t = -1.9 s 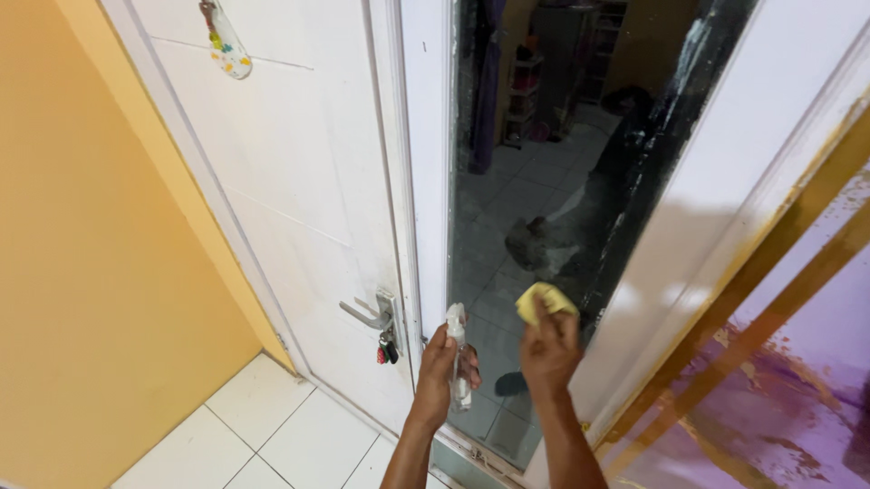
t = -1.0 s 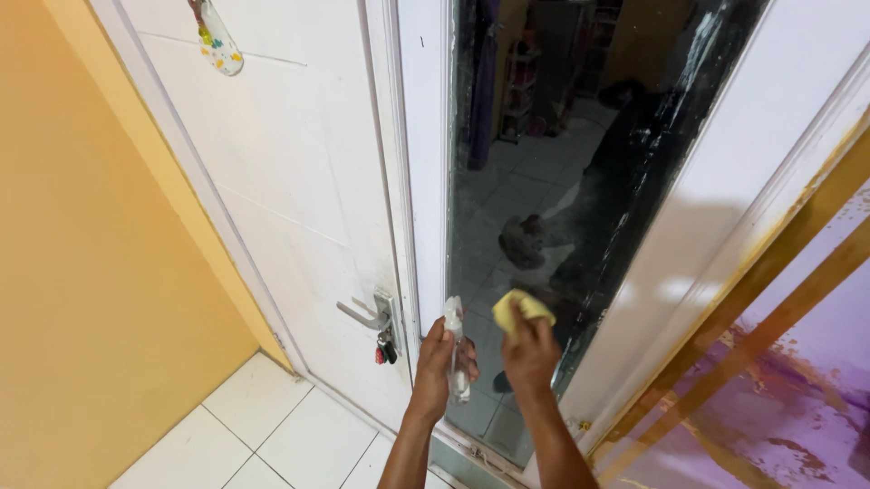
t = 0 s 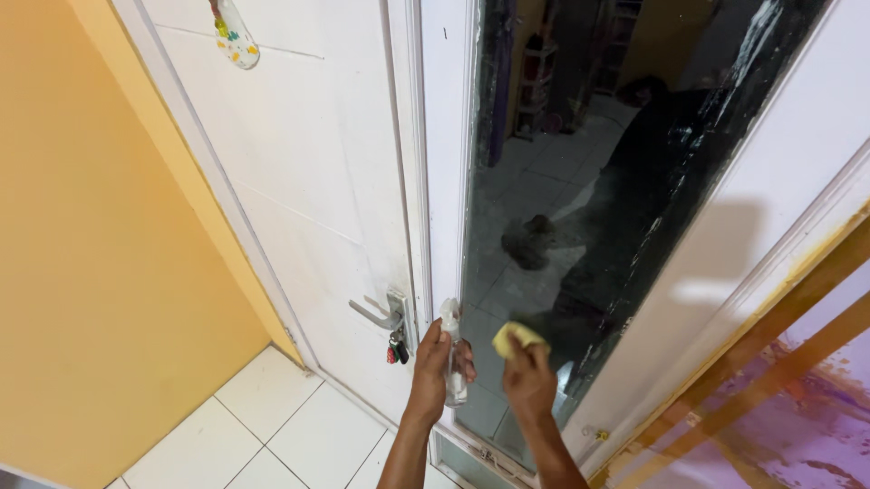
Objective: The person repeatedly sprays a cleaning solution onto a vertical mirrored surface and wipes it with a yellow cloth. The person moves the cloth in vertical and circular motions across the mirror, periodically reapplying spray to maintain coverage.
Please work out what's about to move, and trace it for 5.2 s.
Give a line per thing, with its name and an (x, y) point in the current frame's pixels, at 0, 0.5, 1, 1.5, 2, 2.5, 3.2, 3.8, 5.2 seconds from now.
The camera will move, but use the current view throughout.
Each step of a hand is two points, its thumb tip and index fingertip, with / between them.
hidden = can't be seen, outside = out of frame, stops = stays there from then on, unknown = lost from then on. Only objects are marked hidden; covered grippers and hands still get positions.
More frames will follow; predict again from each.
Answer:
clear spray bottle: (454, 353) (461, 354) (450, 351) (446, 350) (441, 344) (439, 345) (434, 347) (429, 346) (447, 355)
yellow cloth: (518, 340) (498, 358) (513, 300) (524, 290) (501, 335) (482, 346) (479, 347) (477, 318) (500, 315)
left hand: (445, 331)/(460, 313) (453, 329)/(470, 314) (443, 327)/(459, 311) (437, 328)/(453, 316) (433, 322)/(449, 306) (430, 323)/(449, 311) (425, 323)/(442, 308) (421, 325)/(436, 310) (440, 333)/(454, 317)
right hand: (510, 358)/(511, 334) (490, 373)/(484, 344) (502, 319)/(505, 292) (511, 308)/(518, 286) (494, 352)/(493, 329) (474, 361)/(467, 337) (475, 364)/(470, 341) (472, 343)/(464, 317) (493, 340)/(490, 308)

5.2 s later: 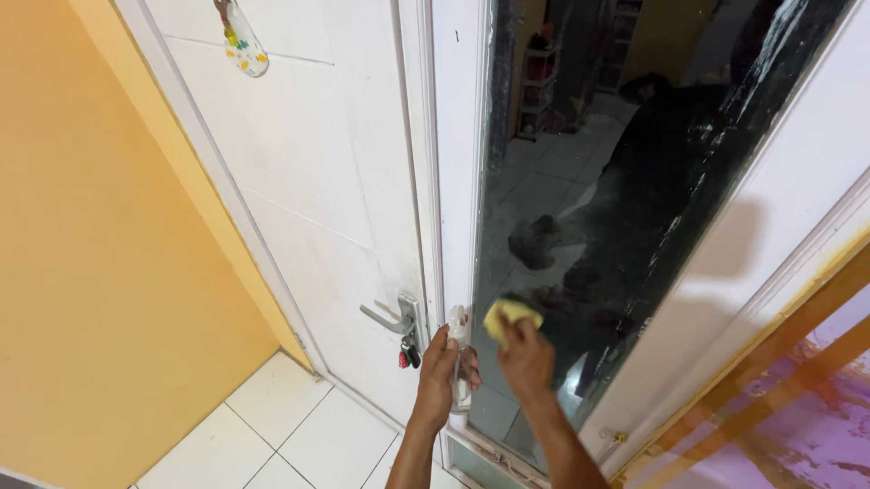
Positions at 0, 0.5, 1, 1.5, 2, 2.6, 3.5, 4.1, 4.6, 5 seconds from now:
clear spray bottle: (461, 360) (463, 372) (465, 369) (462, 375) (458, 377) (456, 378) (441, 375) (461, 376) (485, 385) (486, 388)
yellow cloth: (511, 318) (538, 313) (534, 356) (526, 380) (506, 344) (495, 346) (506, 352) (535, 355) (532, 388) (551, 371)
left hand: (453, 338)/(466, 321) (455, 350)/(466, 337) (457, 346)/(466, 334) (455, 353)/(458, 336) (450, 356)/(461, 344) (447, 356)/(459, 344) (436, 353)/(440, 336) (456, 357)/(465, 343) (482, 366)/(492, 352) (485, 369)/(494, 355)
right hand: (505, 343)/(501, 311) (528, 330)/(528, 306) (527, 371)/(524, 348) (521, 396)/(517, 370) (504, 366)/(497, 341) (495, 370)/(490, 356) (504, 371)/(499, 349) (529, 375)/(527, 351) (533, 407)/(528, 383) (546, 385)/(547, 363)

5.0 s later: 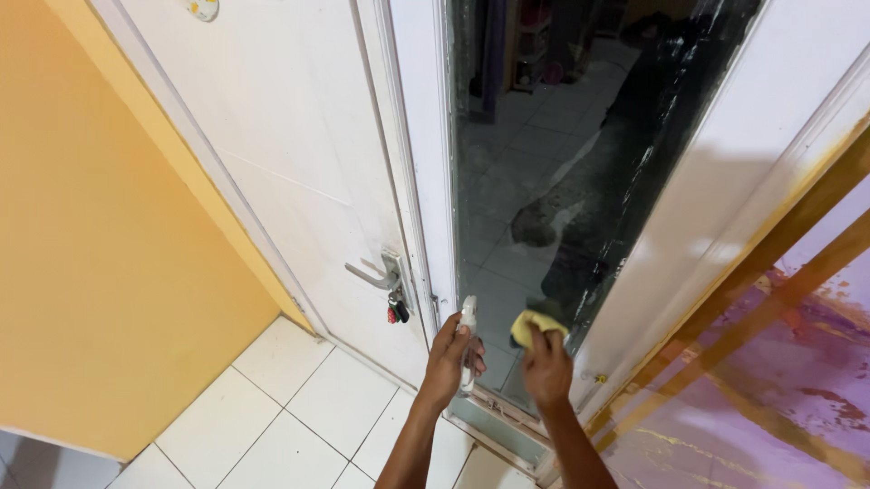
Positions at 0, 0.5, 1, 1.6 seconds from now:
yellow cloth: (537, 327) (556, 317) (534, 329) (511, 329)
left hand: (466, 325)/(476, 311) (477, 321)/(486, 310) (474, 323)/(484, 311) (445, 325)/(454, 309)
right hand: (532, 341)/(533, 320) (549, 338)/(550, 318) (530, 346)/(531, 324) (506, 343)/(504, 325)

